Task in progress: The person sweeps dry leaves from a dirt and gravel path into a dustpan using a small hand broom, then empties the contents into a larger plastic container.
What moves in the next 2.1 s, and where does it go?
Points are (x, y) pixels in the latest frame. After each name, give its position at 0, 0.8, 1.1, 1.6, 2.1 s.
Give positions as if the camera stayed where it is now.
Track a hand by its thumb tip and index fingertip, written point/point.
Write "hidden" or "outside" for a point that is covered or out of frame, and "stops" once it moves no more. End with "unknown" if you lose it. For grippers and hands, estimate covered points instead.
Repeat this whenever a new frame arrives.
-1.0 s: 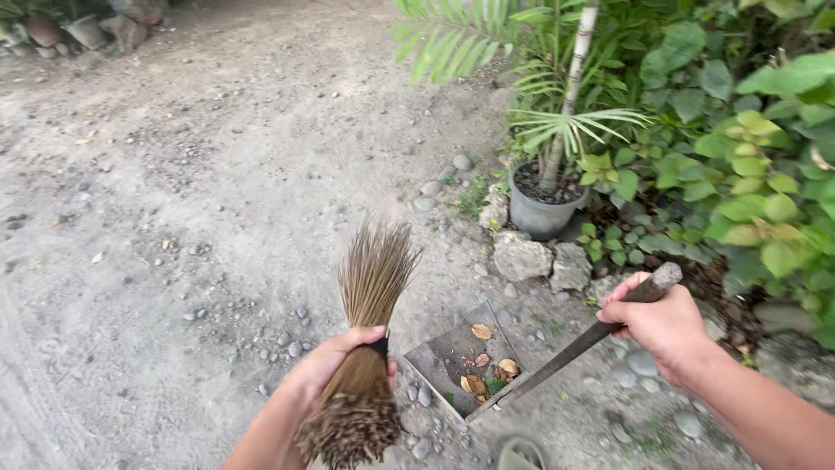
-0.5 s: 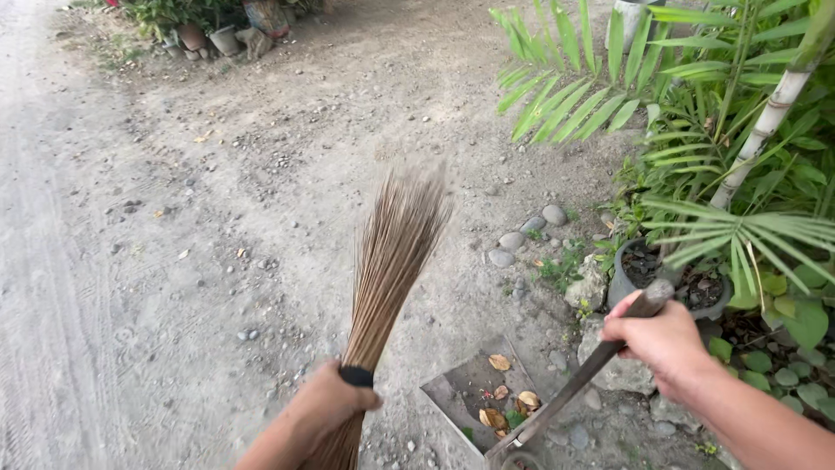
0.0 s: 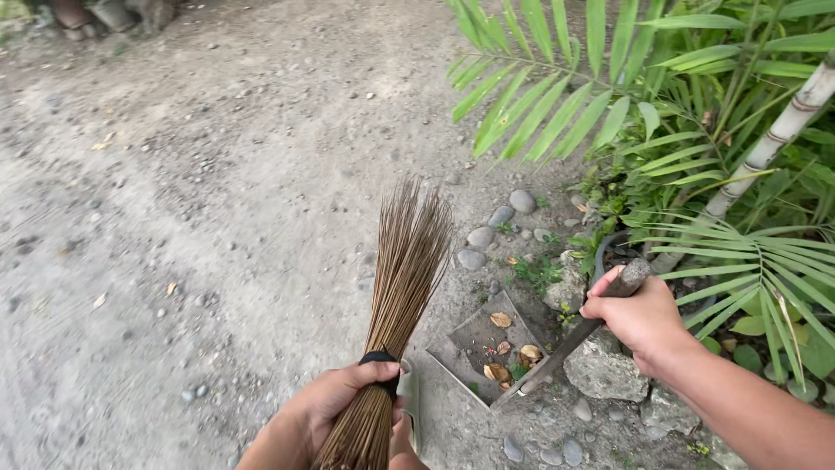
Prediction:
stick hand broom: (388, 333) (454, 102) (463, 98) (500, 43) (502, 21)
long-handled metal dustpan: (502, 355) (499, 153) (525, 114) (517, 68) (541, 73)
small dry leaf: (510, 260) (510, 260) (510, 260) (510, 260) (556, 43)
left hand: (393, 372)/(396, 382) (463, 126)/(453, 129) (455, 100)/(451, 116) (492, 62)/(486, 62) (485, 22)/(487, 30)
right hand: (586, 309)/(595, 298) (568, 118)/(578, 112) (587, 81)/(597, 75) (589, 54)/(601, 48) (607, 61)/(616, 58)

